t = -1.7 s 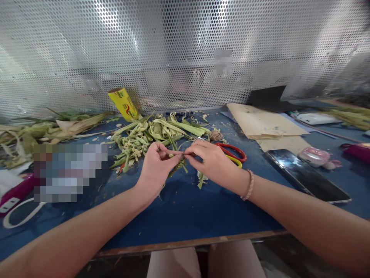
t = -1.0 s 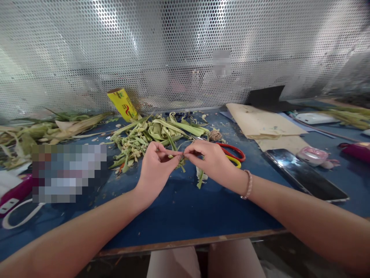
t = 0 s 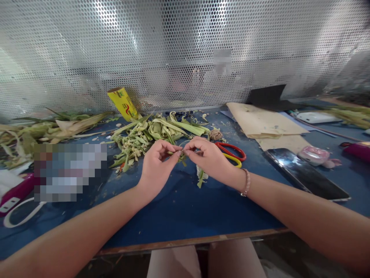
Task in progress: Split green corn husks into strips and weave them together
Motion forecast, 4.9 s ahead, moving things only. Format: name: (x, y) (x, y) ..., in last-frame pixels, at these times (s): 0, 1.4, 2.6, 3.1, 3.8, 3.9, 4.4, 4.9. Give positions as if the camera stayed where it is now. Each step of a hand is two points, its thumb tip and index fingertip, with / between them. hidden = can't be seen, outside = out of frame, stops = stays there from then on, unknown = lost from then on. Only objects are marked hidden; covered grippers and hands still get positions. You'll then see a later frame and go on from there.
small woven corn husk piece: (183, 155) (185, 152) (183, 149) (183, 149) (187, 152) stops
left hand: (180, 153)/(173, 153) (180, 149)/(185, 150) (177, 147)/(179, 151) (183, 150)/(180, 156) (186, 153)/(183, 159) (187, 155)/(185, 159) (189, 158)/(184, 164) (182, 150)/(182, 158)
right hand: (187, 152)/(185, 155) (184, 147)/(186, 149) (185, 150)/(180, 149) (186, 150)/(178, 147) (188, 154)/(186, 155) (188, 156)/(185, 156) (192, 158)/(191, 159) (191, 156)/(190, 157)

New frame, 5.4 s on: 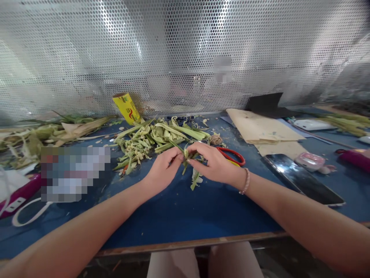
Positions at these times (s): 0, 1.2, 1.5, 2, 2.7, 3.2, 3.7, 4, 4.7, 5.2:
left hand: (182, 155)/(179, 164) (181, 155)/(174, 168) (181, 155)/(171, 167) (183, 158)/(179, 169) (183, 156)/(177, 165) (179, 149)/(171, 159) (181, 151)/(176, 163) (181, 159)/(180, 142) (185, 153)/(184, 153) (189, 159)/(182, 159)
right hand: (190, 159)/(187, 157) (190, 154)/(188, 159) (191, 154)/(189, 157) (190, 159)/(197, 166) (187, 162)/(190, 168) (189, 160)/(186, 166) (194, 155)/(193, 160) (196, 147)/(196, 153) (203, 148)/(201, 152) (194, 149)/(191, 152)

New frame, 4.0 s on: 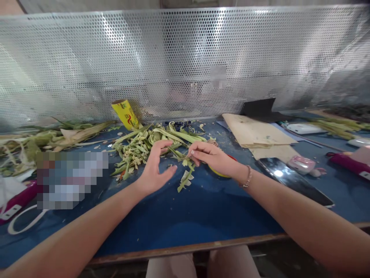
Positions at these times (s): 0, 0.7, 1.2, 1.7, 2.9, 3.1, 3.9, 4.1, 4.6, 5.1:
scissors with red and yellow handles: (220, 171) (220, 171) (220, 171) (220, 171) (220, 171) (220, 171) (207, 157) (208, 152) (229, 134) (210, 142)
small woven corn husk piece: (185, 161) (179, 154) (180, 157) (178, 161) (166, 154) (164, 151) (161, 148) (156, 147) (137, 144) (145, 144)
long green corn husk strip: (186, 178) (189, 183) (186, 182) (185, 182) (182, 184) (183, 191) (188, 183) stops
left hand: (176, 164)/(176, 148) (180, 159)/(179, 158) (183, 164)/(178, 164) (175, 159)/(174, 147) (163, 147)/(160, 153) (161, 144)/(158, 149) (163, 145)/(164, 141) (162, 146)/(159, 143) (145, 139)/(139, 140) (144, 140)/(142, 140)
right hand: (191, 152)/(191, 158) (196, 154)/(195, 157) (189, 154)/(186, 157) (188, 159)/(186, 165) (179, 165)/(181, 155) (175, 172)/(180, 175) (215, 163)/(216, 159) (217, 157)/(218, 159) (236, 138)/(233, 132) (204, 150)/(211, 146)

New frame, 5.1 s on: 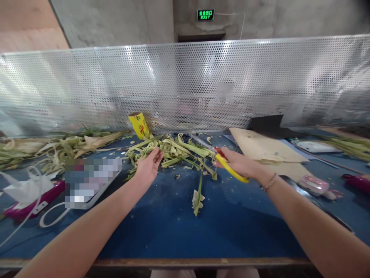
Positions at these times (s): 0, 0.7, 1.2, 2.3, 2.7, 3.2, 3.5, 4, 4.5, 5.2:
scissors with red and yellow handles: (219, 155) (203, 167) (201, 168) (213, 156) (210, 161) (207, 164) (205, 168) stops
small woven corn husk piece: (158, 153) (174, 155) (175, 154) (172, 160) (172, 157) (175, 158) (177, 160) stops
left hand: (158, 149)/(156, 149) (168, 155)/(166, 152) (170, 155)/(169, 152) (177, 162)/(173, 158) (174, 153)/(175, 158) (176, 154)/(180, 166) (178, 158)/(179, 166) (179, 158)/(181, 166) (179, 157)/(184, 168) (180, 157)/(185, 169)
right hand: (213, 163)/(220, 159) (196, 176)/(202, 163) (195, 177)/(202, 170) (209, 161)/(213, 154) (206, 167)/(211, 159) (203, 172)/(208, 166) (202, 175)/(207, 169) (201, 176)/(206, 171) (201, 176)/(206, 172) (200, 174)/(206, 174)

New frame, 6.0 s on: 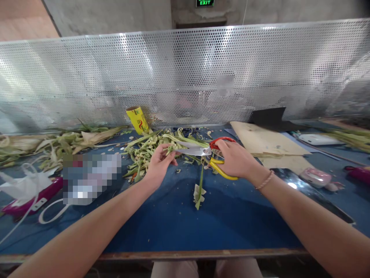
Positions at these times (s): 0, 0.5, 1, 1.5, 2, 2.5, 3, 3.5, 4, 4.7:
scissors with red and yellow handles: (211, 154) (211, 152) (211, 152) (210, 150) (213, 148) (214, 150) (213, 151) (211, 152) (210, 153) (215, 148)
left hand: (175, 151)/(172, 148) (178, 154)/(173, 150) (179, 154)/(174, 150) (180, 155)/(173, 153) (180, 155)/(174, 157) (180, 154)/(174, 156) (175, 156)/(174, 147) (176, 156)/(174, 144) (177, 157)/(175, 144) (171, 147)/(171, 150)
right hand: (210, 161)/(215, 151) (211, 158)/(217, 150) (211, 159)/(216, 150) (210, 156)/(215, 146) (219, 150)/(220, 143) (220, 152)/(220, 147) (216, 156)/(217, 147) (218, 156)/(215, 148) (220, 156)/(215, 150) (213, 152)/(220, 150)

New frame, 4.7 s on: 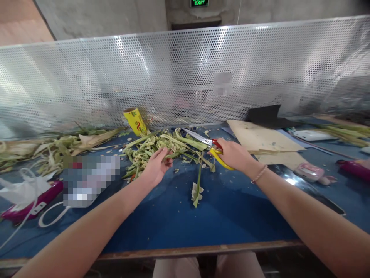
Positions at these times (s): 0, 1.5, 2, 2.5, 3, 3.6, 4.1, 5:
scissors with red and yellow handles: (212, 147) (207, 153) (202, 158) (198, 162) (197, 164) (197, 166) (205, 153) (205, 152)
small woven corn husk piece: (172, 155) (170, 152) (166, 149) (167, 151) (166, 151) (169, 153) (167, 155) (169, 151)
long green corn husk strip: (199, 180) (199, 180) (199, 180) (195, 187) (195, 192) (192, 197) stops
left hand: (169, 148)/(169, 150) (168, 148)/(174, 157) (163, 144)/(168, 144) (170, 148)/(168, 149) (174, 151)/(171, 150) (179, 154)/(173, 154) (170, 149)/(170, 156) (173, 153)/(170, 149)
right hand: (210, 152)/(217, 149) (205, 160)/(208, 151) (196, 166)/(204, 169) (191, 170)/(203, 173) (190, 171)/(201, 176) (187, 173)/(198, 179) (203, 160)/(208, 152) (208, 157)/(212, 147)

